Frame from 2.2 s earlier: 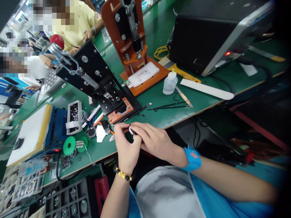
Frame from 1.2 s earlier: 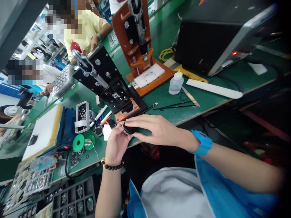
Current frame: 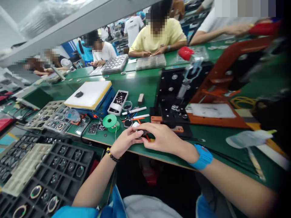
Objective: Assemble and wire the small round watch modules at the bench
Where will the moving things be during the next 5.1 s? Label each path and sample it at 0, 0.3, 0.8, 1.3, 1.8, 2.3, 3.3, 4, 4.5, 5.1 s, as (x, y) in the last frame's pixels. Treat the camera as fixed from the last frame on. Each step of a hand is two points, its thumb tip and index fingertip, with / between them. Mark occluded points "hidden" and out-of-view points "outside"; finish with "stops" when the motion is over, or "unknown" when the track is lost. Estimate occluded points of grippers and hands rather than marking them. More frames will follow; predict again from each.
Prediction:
left hand: (143, 131)/(142, 130) (145, 132)/(141, 134) (146, 134)/(142, 134) (146, 135)/(142, 134) (146, 137)/(141, 134) (145, 139)/(141, 134) (142, 132)/(142, 131) (144, 135)/(143, 131) (142, 140)/(143, 133) (142, 136)/(142, 131)
right hand: (145, 136)/(135, 128) (147, 138)/(138, 128) (148, 140)/(139, 130) (148, 140)/(139, 130) (149, 142)/(138, 131) (151, 142)/(141, 133) (146, 138)/(139, 128) (146, 140)/(139, 131) (146, 141)/(139, 135) (145, 139)/(140, 128)

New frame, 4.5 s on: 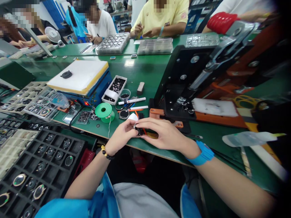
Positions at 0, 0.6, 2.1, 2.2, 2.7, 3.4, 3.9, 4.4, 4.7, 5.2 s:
round black watch module with yellow-taped circuitry: (140, 130) (141, 127) (146, 127) (149, 125) (151, 129) (157, 128) (145, 125) (139, 126) (137, 132) (138, 131)
round silver watch case with cream interior: (136, 129) (137, 126) (132, 131) (130, 131) (128, 130) (124, 130) (127, 130) hidden hidden hidden
left hand: (139, 133)/(141, 126) (139, 130)/(139, 123) (126, 131)/(133, 123) (125, 131)/(133, 124) (123, 131)/(130, 124) (120, 130)/(126, 121) (127, 126)/(129, 120) (141, 127)/(140, 124) (139, 133)/(141, 131) (139, 132)/(140, 130)
right hand: (143, 135)/(136, 128) (142, 133)/(138, 121) (145, 135)/(145, 119) (148, 134)/(146, 118) (151, 139)/(147, 121) (158, 138)/(153, 119) (143, 133)/(140, 118) (142, 137)/(141, 118) (145, 133)/(140, 129) (147, 131)/(141, 128)

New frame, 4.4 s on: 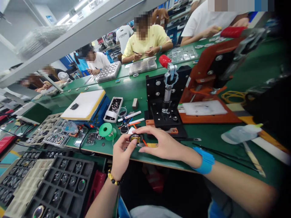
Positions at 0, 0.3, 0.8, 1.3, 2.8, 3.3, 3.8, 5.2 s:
round black watch module with yellow-taped circuitry: (135, 139) (135, 145) (135, 144) (136, 144) (125, 138) (133, 143) (138, 149) (137, 147)
left hand: (137, 140)/(137, 137) (137, 146)/(138, 144) (138, 145)/(138, 143) (139, 145)/(138, 144) (126, 139)/(124, 139) (133, 142)/(132, 142) (138, 148)/(135, 150) (139, 149)/(138, 150)
right hand: (139, 149)/(135, 133) (140, 145)/(136, 142) (142, 143)/(137, 141) (143, 140)/(140, 141) (139, 148)/(137, 146) (138, 146)/(139, 148) (142, 134)/(141, 142) (140, 139)/(141, 144)

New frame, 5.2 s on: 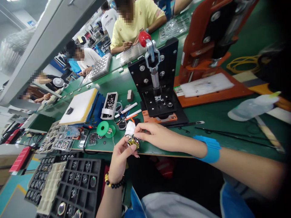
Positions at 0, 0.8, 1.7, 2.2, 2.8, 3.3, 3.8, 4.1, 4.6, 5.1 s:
round black watch module with yellow-taped circuitry: (133, 143) (127, 140) (127, 138) (126, 135) (130, 136) (132, 136) (127, 138) (125, 136) (117, 134) (124, 140)
left hand: (136, 144)/(135, 145) (128, 141)/(126, 141) (126, 137)/(123, 136) (127, 135)/(124, 133) (131, 136)/(125, 136) (135, 138)/(131, 138) (132, 137)/(126, 138) (129, 137)/(122, 137) (121, 135)/(117, 134) (125, 140)/(123, 133)
right hand: (135, 134)/(137, 139) (135, 128)/(140, 133) (134, 136)/(136, 138) (135, 133)/(134, 135) (137, 133)/(135, 135) (143, 134)/(144, 136) (139, 135)/(144, 135) (139, 134)/(147, 135) (144, 146)/(149, 143) (138, 133)/(134, 133)

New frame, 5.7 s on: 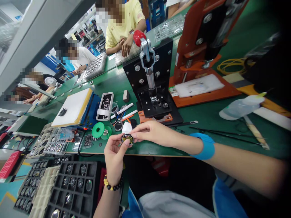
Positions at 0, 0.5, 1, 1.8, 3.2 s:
round black watch module with yellow-taped circuitry: (127, 140) (129, 140) (128, 140) (128, 139) (119, 136)
left hand: (128, 140)/(124, 135) (130, 140)/(126, 136) (129, 141)/(125, 136) (129, 142)/(126, 137) (121, 138)/(119, 133)
right hand: (131, 136)/(128, 137) (130, 136)/(131, 139) (131, 137)/(130, 139) (134, 136)/(132, 138) (139, 144)/(137, 146)

